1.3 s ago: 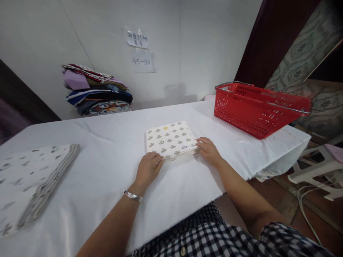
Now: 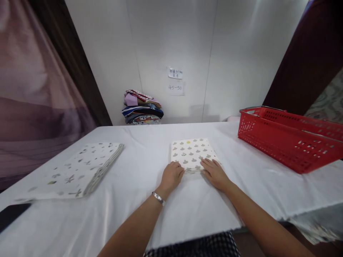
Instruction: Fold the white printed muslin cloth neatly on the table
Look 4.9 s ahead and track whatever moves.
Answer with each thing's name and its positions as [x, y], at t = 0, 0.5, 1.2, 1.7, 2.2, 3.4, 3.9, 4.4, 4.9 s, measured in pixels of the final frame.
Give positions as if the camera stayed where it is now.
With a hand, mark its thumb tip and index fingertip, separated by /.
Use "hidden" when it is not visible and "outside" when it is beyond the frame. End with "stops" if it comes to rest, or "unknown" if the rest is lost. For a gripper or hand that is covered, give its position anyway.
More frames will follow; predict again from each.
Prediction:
left hand: [183, 170]/[184, 174] [185, 172]/[188, 165] [186, 159]/[183, 153] [186, 161]/[184, 154] [187, 161]/[184, 154] [184, 158]/[183, 154] stops
right hand: [204, 172]/[198, 163] [201, 160]/[199, 153] [196, 150]/[198, 144] [201, 145]/[201, 143] [207, 145]/[209, 146] [209, 144]/[211, 146] [212, 151]/[214, 153] [213, 153]/[216, 156] [214, 153]/[216, 156]

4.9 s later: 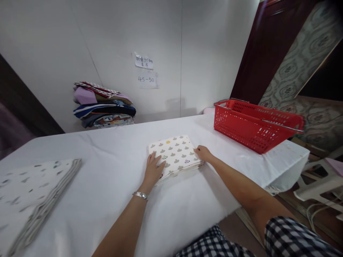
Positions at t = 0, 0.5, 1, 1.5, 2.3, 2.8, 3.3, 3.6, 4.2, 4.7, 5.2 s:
folded white muslin cloth with duck print: [174, 155] [175, 156] [174, 155] [173, 155] [173, 157] [174, 157] [172, 156] [166, 155] [168, 159] [167, 160] [164, 161]
left hand: [163, 161]/[162, 157] [165, 162]/[164, 157] [167, 164]/[164, 157] [167, 165]/[165, 158] [168, 147]/[164, 142] [163, 146]/[158, 141] [152, 156]/[145, 151] [143, 146]/[137, 142] [165, 181]/[166, 174] [152, 175]/[149, 176] [153, 178]/[151, 183]
right hand: [195, 149]/[197, 153] [199, 153]/[204, 160] [194, 155]/[193, 150] [179, 153]/[182, 144] unknown

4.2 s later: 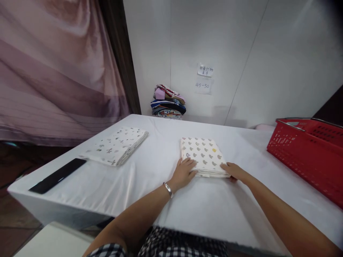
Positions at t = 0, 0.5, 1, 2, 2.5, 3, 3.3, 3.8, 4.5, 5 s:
left hand: [196, 171]/[198, 166] [186, 162]/[184, 161] [187, 164]/[184, 167] [187, 166]/[186, 166] [186, 167]/[186, 168] [193, 155]/[195, 154] [190, 158]/[192, 155] [198, 172]/[199, 165] [197, 168]/[198, 168] [196, 167]/[198, 169]
right hand: [220, 164]/[223, 169] [195, 157]/[192, 157] [186, 150]/[186, 152] [185, 153]/[185, 153] [189, 159]/[186, 157] [189, 162]/[186, 160] [198, 180]/[193, 170] [231, 166]/[226, 171] [228, 174]/[224, 167] [230, 174]/[226, 167]

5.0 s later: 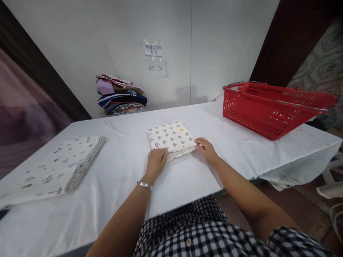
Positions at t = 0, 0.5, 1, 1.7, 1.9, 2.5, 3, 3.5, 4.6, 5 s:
left hand: [167, 153]/[169, 154] [167, 153]/[170, 153] [167, 152]/[169, 153] [168, 153]/[170, 153] [167, 153]/[170, 153] [162, 155]/[169, 154] [169, 154]/[171, 153] [168, 154]/[172, 152] [189, 146]/[192, 145] [186, 145]/[187, 143]

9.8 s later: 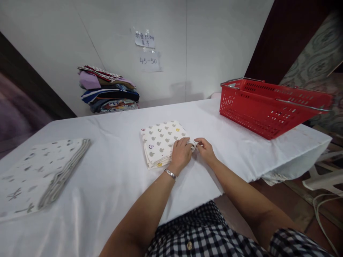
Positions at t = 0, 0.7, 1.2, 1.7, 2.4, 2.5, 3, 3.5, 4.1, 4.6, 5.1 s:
left hand: [190, 149]/[193, 147] [190, 149]/[193, 150] [189, 149]/[194, 148] [191, 148]/[195, 149] [190, 148]/[194, 140] [190, 148]/[194, 140] [188, 151]/[192, 141] [181, 153]/[181, 147] [178, 151]/[184, 149] [184, 150]/[185, 152] [184, 153]/[185, 151]
right hand: [197, 145]/[195, 142] [177, 128]/[179, 129] [171, 124]/[176, 126] [181, 123]/[180, 126] [193, 152]/[190, 145] [193, 151]/[191, 146] [194, 148]/[192, 146] [195, 149]/[192, 143] [195, 150]/[190, 145] stops

